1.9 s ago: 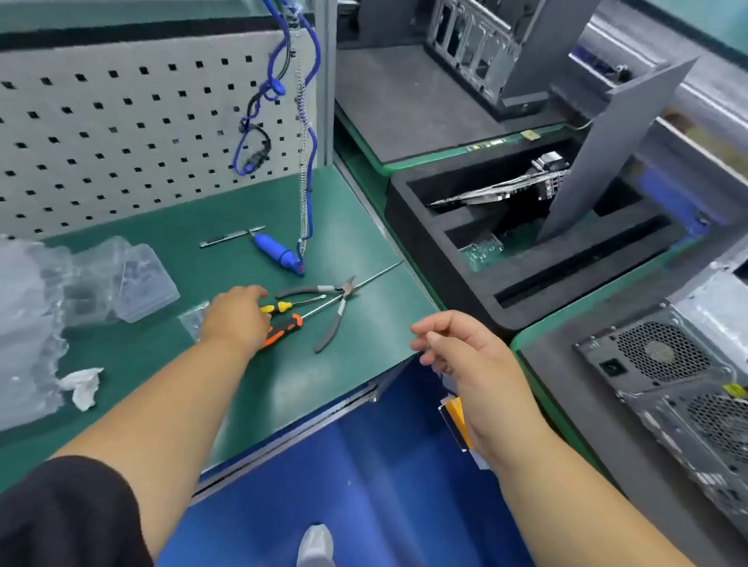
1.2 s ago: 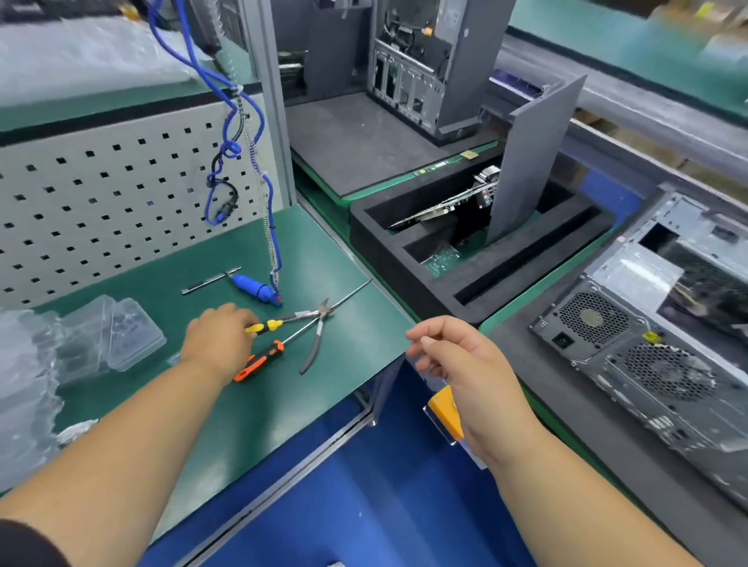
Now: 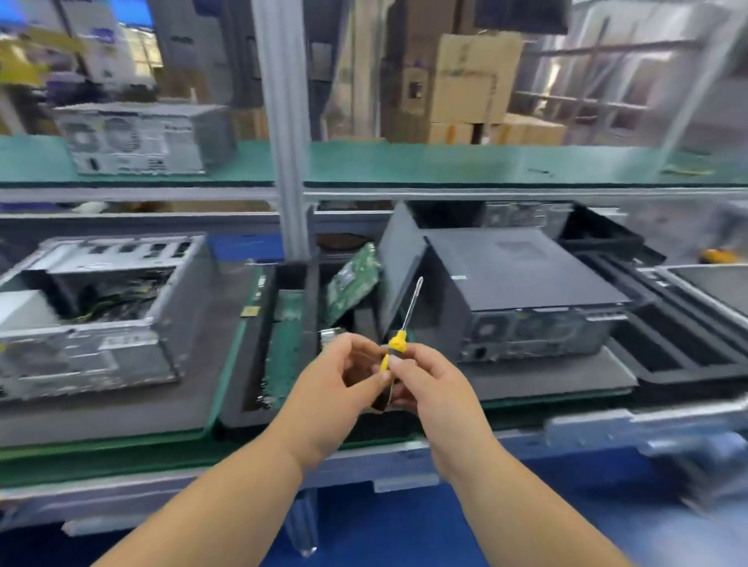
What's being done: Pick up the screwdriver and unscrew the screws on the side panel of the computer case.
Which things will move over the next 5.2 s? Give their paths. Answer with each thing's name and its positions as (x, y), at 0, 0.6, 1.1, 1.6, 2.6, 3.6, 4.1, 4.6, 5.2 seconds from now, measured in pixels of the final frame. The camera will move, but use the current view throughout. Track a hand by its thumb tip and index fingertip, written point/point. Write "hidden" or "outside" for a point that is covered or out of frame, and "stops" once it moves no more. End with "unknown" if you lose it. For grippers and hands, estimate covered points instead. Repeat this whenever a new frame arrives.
yellow and black screwdriver: (397, 344) (546, 353) (537, 331) (536, 341) (540, 343) (535, 343) (531, 344) (532, 338) (535, 336)
left hand: (391, 372)/(387, 361) (484, 337)/(492, 324) (502, 298)/(509, 289) (513, 309)/(522, 298) (512, 313)/(519, 308) (510, 311)/(519, 306) (521, 310)/(523, 314) (529, 319)/(533, 326) (525, 320)/(532, 324)
right hand: (390, 361)/(377, 353) (547, 362)/(527, 360) (543, 336)/(525, 338) (545, 347)/(528, 351) (548, 346)/(533, 351) (534, 349)/(528, 352) (532, 349)/(515, 352) (534, 338)/(527, 344) (537, 330)/(527, 343)

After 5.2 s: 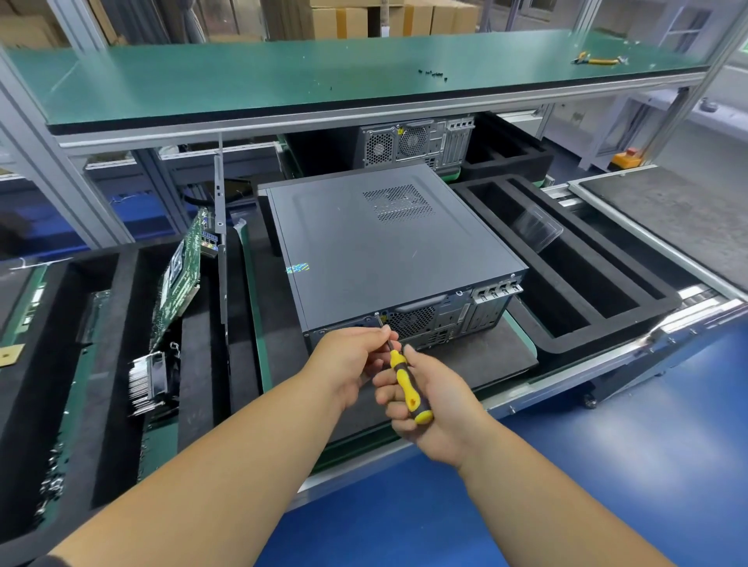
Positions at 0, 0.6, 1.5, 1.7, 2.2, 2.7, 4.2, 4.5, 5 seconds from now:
left hand: (387, 330)/(396, 337) (393, 323)/(394, 336) (378, 311)/(397, 330) (360, 297)/(399, 327) stops
right hand: (399, 351)/(378, 383) (390, 350)/(378, 380) (387, 362)/(377, 379) (378, 369)/(374, 379) (401, 359)/(377, 380) (390, 352)/(384, 374) (383, 365)/(391, 378) (397, 362)/(373, 383) (386, 367)/(399, 379)

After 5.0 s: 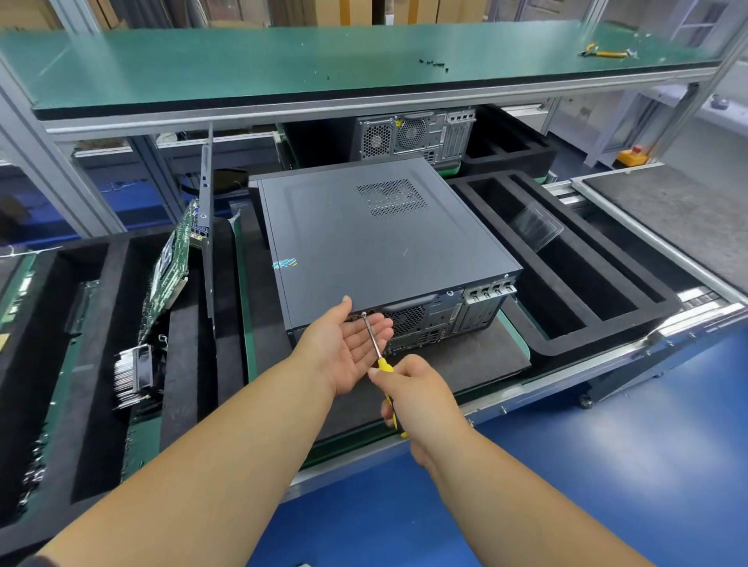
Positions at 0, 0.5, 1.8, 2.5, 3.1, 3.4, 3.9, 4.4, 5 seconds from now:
left hand: (353, 298)/(386, 321) (350, 300)/(386, 322) (351, 299)/(385, 320) (351, 301)/(386, 320) (363, 302)/(381, 319) (366, 304)/(382, 319) stops
right hand: (370, 368)/(383, 381) (375, 365)/(364, 383) (376, 364)/(367, 381) (372, 367)/(371, 379) (374, 362)/(365, 380) (370, 361)/(357, 382) (365, 367)/(369, 377) stops

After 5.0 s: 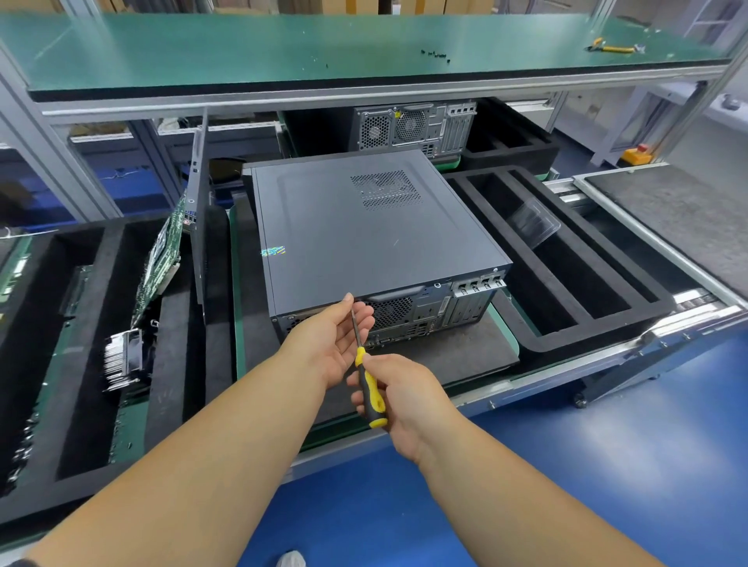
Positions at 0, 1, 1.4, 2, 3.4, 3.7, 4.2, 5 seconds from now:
yellow and black screwdriver: (361, 357) (364, 358) (366, 355) (367, 356) (559, 324) (561, 325) (583, 289) (533, 313)
left hand: (354, 298)/(367, 308) (356, 298)/(364, 309) (354, 298)/(363, 308) (351, 302)/(366, 306) (524, 302)/(528, 319) (520, 304)/(538, 329) (500, 293)/(510, 308) (487, 283)/(502, 283)
right hand: (361, 356)/(351, 363) (361, 352)/(343, 369) (347, 356)/(351, 366) (357, 357)/(363, 361) (520, 318)/(518, 311) (518, 318)/(523, 318) (562, 288)/(563, 281) (526, 311)/(520, 308)

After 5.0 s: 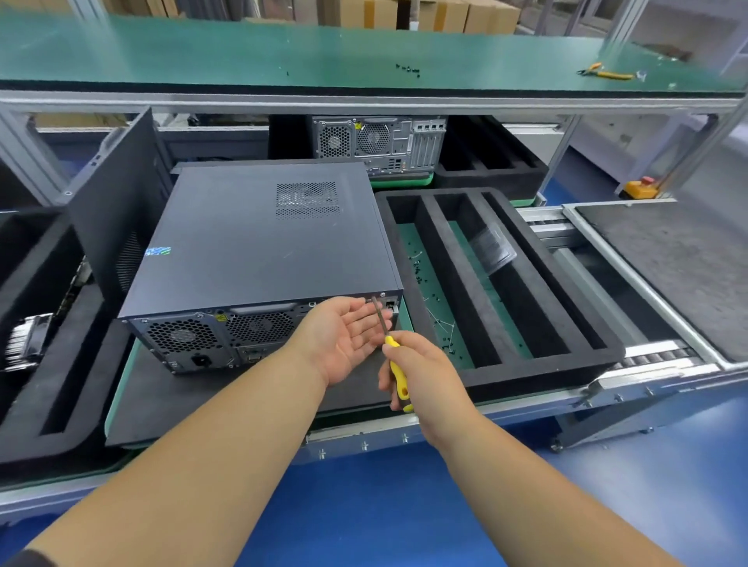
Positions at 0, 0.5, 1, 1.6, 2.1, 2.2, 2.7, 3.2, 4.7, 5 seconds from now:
left hand: (363, 306)/(384, 308) (378, 307)/(397, 305) (386, 305)/(396, 305) (394, 304)/(395, 306) (396, 304)/(397, 312) (394, 305)/(397, 312) (386, 307)/(398, 308) (399, 308)/(397, 318) (396, 306)/(398, 315) (391, 308)/(395, 316)
right hand: (387, 342)/(371, 338) (396, 340)/(382, 334) (394, 338)/(381, 333) (395, 334)/(375, 358) (390, 329)/(382, 361) (397, 336)/(373, 362) (396, 331)/(369, 354) (377, 337)/(374, 351) (377, 342)/(373, 356) (395, 330)/(368, 357)

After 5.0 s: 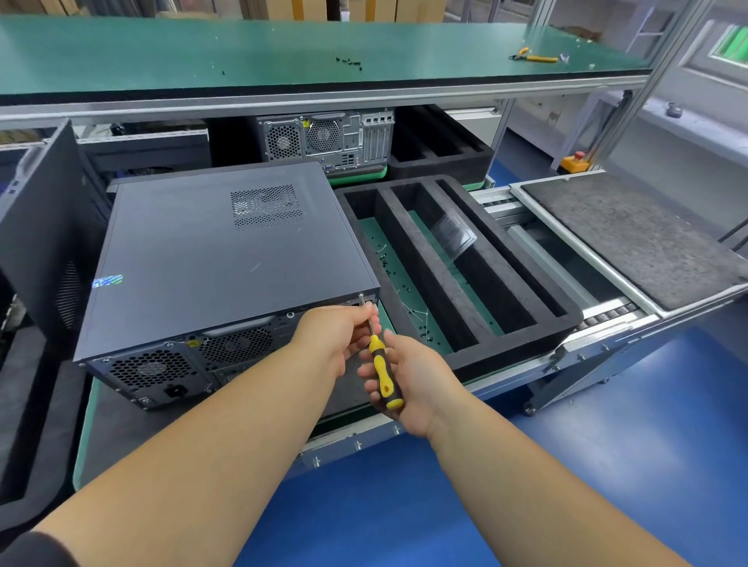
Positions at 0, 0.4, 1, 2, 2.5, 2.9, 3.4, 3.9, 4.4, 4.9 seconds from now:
yellow and black screwdriver: (376, 346) (376, 344) (377, 345) (379, 347) (379, 344) (377, 346) (380, 345) (414, 344) (441, 303) (462, 301)
left hand: (370, 307)/(376, 314) (357, 302)/(379, 303) (335, 288)/(378, 304) (336, 288)/(377, 302) (367, 284)/(381, 301) (366, 286)/(381, 300) (367, 288)/(381, 298) (359, 272)/(378, 287) (401, 290)/(414, 314) (396, 247)/(416, 256)
right hand: (379, 329)/(356, 360) (366, 340)/(363, 355) (367, 341)/(364, 355) (381, 337)/(361, 366) (368, 335)/(369, 357) (375, 340)/(369, 361) (363, 344)/(374, 354) (399, 340)/(396, 349) (400, 310)/(403, 306) (445, 305)/(447, 302)

